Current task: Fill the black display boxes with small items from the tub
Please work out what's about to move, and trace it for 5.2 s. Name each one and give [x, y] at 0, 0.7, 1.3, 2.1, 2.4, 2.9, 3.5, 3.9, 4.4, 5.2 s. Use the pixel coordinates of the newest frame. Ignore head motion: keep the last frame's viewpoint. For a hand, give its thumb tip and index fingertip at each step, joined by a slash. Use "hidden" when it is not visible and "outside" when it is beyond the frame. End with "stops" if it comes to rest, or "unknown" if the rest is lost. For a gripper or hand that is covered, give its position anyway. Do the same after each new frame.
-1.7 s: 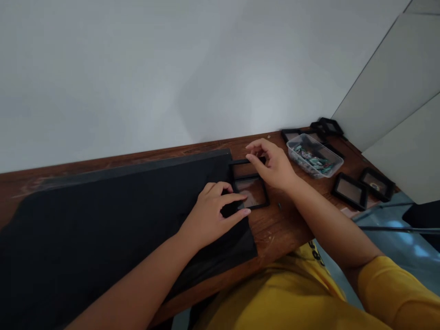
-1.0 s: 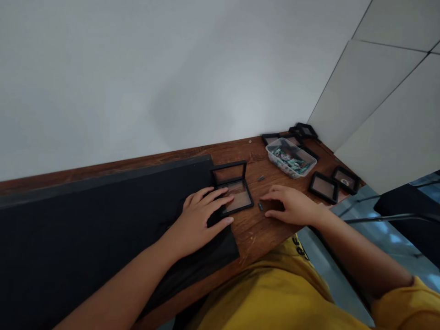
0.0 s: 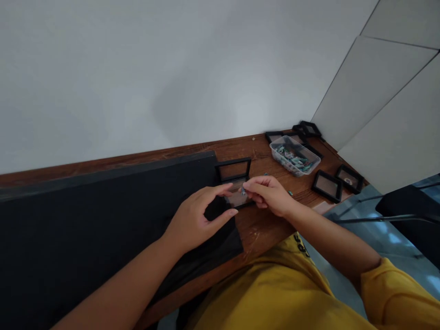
dark grey press-on nail: [243, 191] [229, 203] [226, 189] [227, 188] [229, 189] hidden hidden hidden hidden hidden
shiny dark blue press-on nail: [266, 173] [266, 173] [266, 173] [251, 181] [246, 184] [242, 192] stops
left hand: [233, 207]/[234, 186] [234, 207]/[235, 199] [229, 188]/[228, 186] [231, 190]/[230, 185] [231, 192]/[231, 186] [235, 193]/[235, 187] [235, 192]/[235, 187] [235, 192]/[234, 188] [233, 192]/[235, 187] [232, 192]/[232, 190]
right hand: [241, 183]/[247, 193] [226, 204]/[234, 212] [259, 180]/[262, 172] [264, 172]/[263, 177] [246, 177]/[247, 184] [245, 191]/[243, 188] [246, 190]/[246, 191] [248, 192]/[245, 192] [242, 196]/[241, 196] [240, 196]/[237, 189]

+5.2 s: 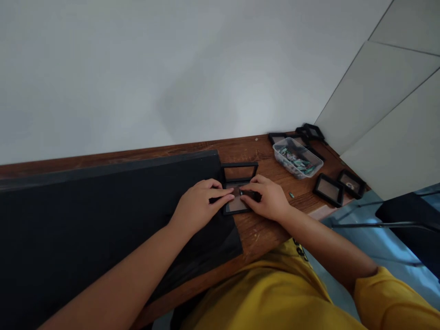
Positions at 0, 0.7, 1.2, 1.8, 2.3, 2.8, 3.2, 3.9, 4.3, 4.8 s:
teal green press-on nail: hidden hidden hidden hidden [263, 174] [235, 200] [234, 199] [242, 229] stops
green and silver press-on nail: hidden hidden hidden hidden hidden hidden [239, 200] [247, 186] stops
left hand: [233, 192]/[233, 191] [232, 193]/[229, 195] [230, 195]/[227, 195] [230, 196]/[227, 194] [230, 195]/[229, 187] [238, 204]/[240, 186] [237, 201]/[239, 190] [232, 198]/[233, 196] [236, 209]/[237, 206] [236, 208]/[238, 208]
right hand: [241, 196]/[238, 190] [272, 171]/[270, 168] [286, 159]/[284, 156] [290, 148]/[289, 149] [266, 170]/[264, 173] [235, 197]/[236, 200] [235, 196]/[235, 199] [242, 184]/[244, 182] [246, 186]/[244, 185] [249, 183]/[242, 183]

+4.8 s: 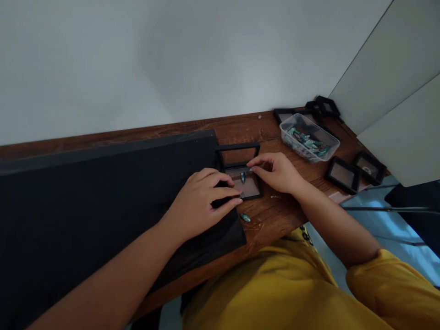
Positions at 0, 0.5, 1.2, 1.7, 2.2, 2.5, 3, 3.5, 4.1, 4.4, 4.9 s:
teal green press-on nail: [245, 218] [245, 218] [245, 218] [245, 218] [245, 218] [245, 218] [245, 218] [249, 221] [253, 232] [255, 239] [255, 245]
small pink press-on nail: [242, 194] [242, 194] hidden hidden [239, 180] [237, 179] [233, 179] [236, 176] stops
left hand: [238, 196]/[240, 195] [240, 195]/[241, 187] [240, 198]/[243, 195] [236, 196]/[243, 193] [231, 192]/[241, 184] [228, 184]/[233, 181] [243, 215]/[243, 213] [245, 217]/[246, 220] [254, 231]/[252, 231] [257, 236]/[256, 236] [259, 246]/[253, 247]
right hand: [252, 168]/[244, 168] [252, 171]/[245, 168] [252, 176]/[245, 169] [248, 172]/[245, 167] [241, 180]/[237, 181] [243, 173]/[238, 175] [239, 180]/[236, 182] [250, 166]/[249, 170] stops

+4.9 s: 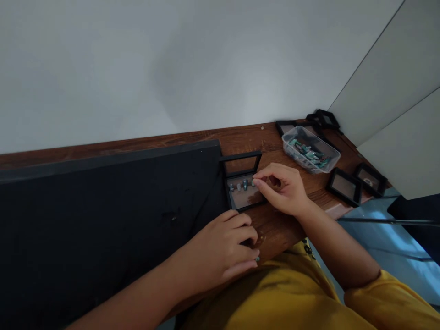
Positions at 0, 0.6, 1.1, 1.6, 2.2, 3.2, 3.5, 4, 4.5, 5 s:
teal green press-on nail: [257, 258] [258, 258] hidden hidden hidden [243, 234] [246, 236] [246, 238] [245, 238] [247, 234]
left hand: [262, 260]/[255, 261] [261, 257]/[257, 258] [260, 253]/[255, 256] [256, 261]/[254, 265] [256, 250]/[253, 254] [236, 235]/[245, 237] [242, 232]/[246, 237] [240, 232]/[242, 238] [240, 236]/[240, 236] [247, 231]/[243, 233]
right hand: [254, 180]/[253, 184] [254, 180]/[252, 183] [254, 180]/[253, 183] [255, 180]/[253, 183] [255, 181]/[253, 184] [256, 179]/[254, 182] [258, 177]/[255, 180] [267, 191]/[263, 194] [259, 214]/[257, 218] [247, 241]/[247, 229]

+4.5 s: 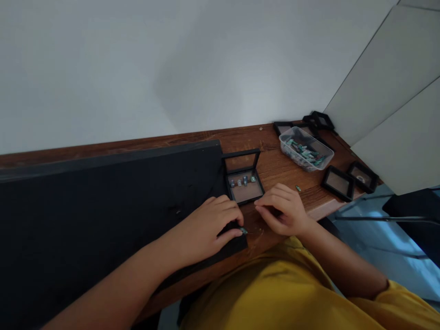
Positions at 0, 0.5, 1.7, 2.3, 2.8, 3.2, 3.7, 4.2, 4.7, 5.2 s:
teal green press-on nail: [244, 231] [246, 227] [256, 167] [254, 169] [252, 173] [253, 176] stops
left hand: [239, 229]/[239, 229] [246, 224]/[242, 226] [238, 201]/[240, 190] [237, 203]/[238, 191] stops
right hand: [257, 207]/[255, 210] [246, 233]/[246, 222] [251, 174]/[258, 170] [254, 173]/[254, 167] [253, 177]/[250, 172] [253, 179]/[249, 174] [256, 179]/[249, 173] [254, 181]/[250, 172] [256, 180]/[251, 174] [261, 183]/[264, 177]

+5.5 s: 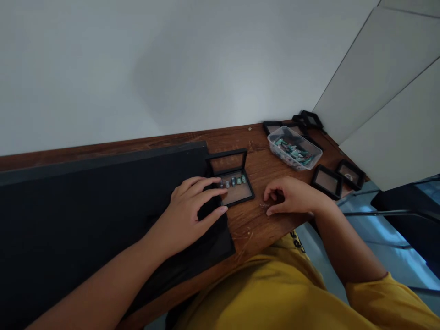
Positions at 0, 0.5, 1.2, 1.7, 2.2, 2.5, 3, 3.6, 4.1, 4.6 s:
pink rhinestone press-on nail: [263, 206] [240, 202] [232, 208] [231, 212] stops
left hand: [225, 204]/[226, 193] [230, 211]/[235, 197] [227, 207]/[231, 208] [229, 214]/[229, 205] [229, 213]/[229, 207] stops
right hand: [266, 214]/[267, 205] [243, 201]/[243, 204] [237, 218]/[232, 220] [234, 221]/[234, 222] [236, 216]/[238, 223] [236, 213]/[236, 220] [235, 214]/[237, 219] [229, 219]/[235, 218] stops

